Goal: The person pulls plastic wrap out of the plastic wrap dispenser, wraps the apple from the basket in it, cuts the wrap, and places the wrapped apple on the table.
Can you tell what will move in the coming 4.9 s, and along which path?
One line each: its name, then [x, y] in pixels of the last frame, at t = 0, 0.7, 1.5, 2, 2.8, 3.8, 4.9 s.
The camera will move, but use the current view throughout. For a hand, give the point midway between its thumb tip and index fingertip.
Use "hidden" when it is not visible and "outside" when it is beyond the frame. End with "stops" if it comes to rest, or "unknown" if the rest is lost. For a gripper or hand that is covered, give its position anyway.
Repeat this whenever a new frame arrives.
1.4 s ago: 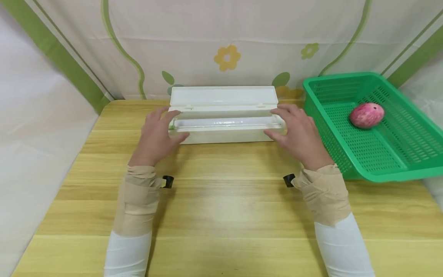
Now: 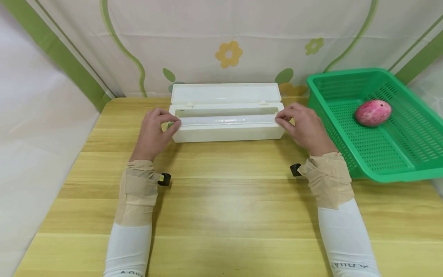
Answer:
left hand: [179, 123] [180, 122] [180, 114] [181, 115] [181, 115] [177, 110] [173, 105]
right hand: [278, 121] [282, 114] [280, 108] [276, 108] [273, 110] [277, 104] [280, 100]

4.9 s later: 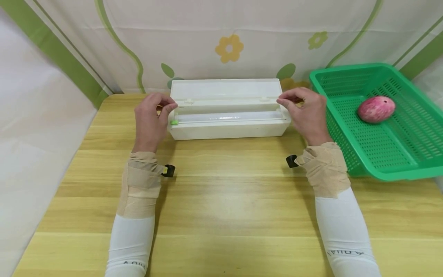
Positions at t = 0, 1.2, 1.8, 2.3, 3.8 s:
clear plastic wrap sheet: [228, 111] [228, 108] [227, 106] [227, 101] [228, 93]
left hand: [172, 102] [170, 98] [170, 95] [167, 86] [160, 68]
right hand: [281, 97] [284, 92] [285, 87] [286, 81] [295, 62]

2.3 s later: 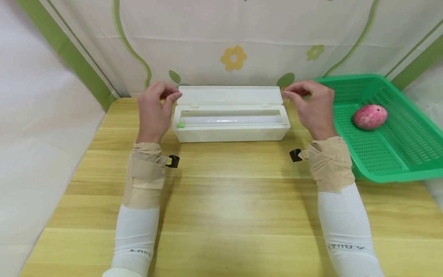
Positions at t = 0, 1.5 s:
left hand: [177, 91] [173, 75]
right hand: [287, 89] [295, 72]

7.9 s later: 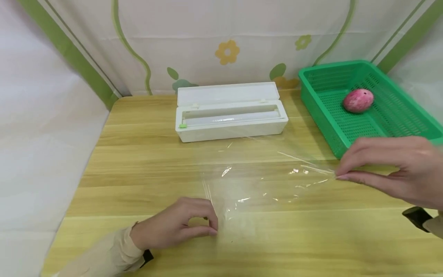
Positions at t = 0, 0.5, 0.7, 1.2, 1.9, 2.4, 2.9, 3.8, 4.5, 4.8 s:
clear plastic wrap sheet: [253, 164] [241, 174] [239, 172] stops
left hand: [212, 238] [195, 238] [192, 234] [186, 230] [188, 230] [183, 235] [187, 231] [180, 157] [182, 124] [181, 124]
right hand: [344, 182] [306, 223] [297, 222] [294, 222] [294, 222] [299, 224] [302, 215] [295, 166] [283, 119] [283, 119]

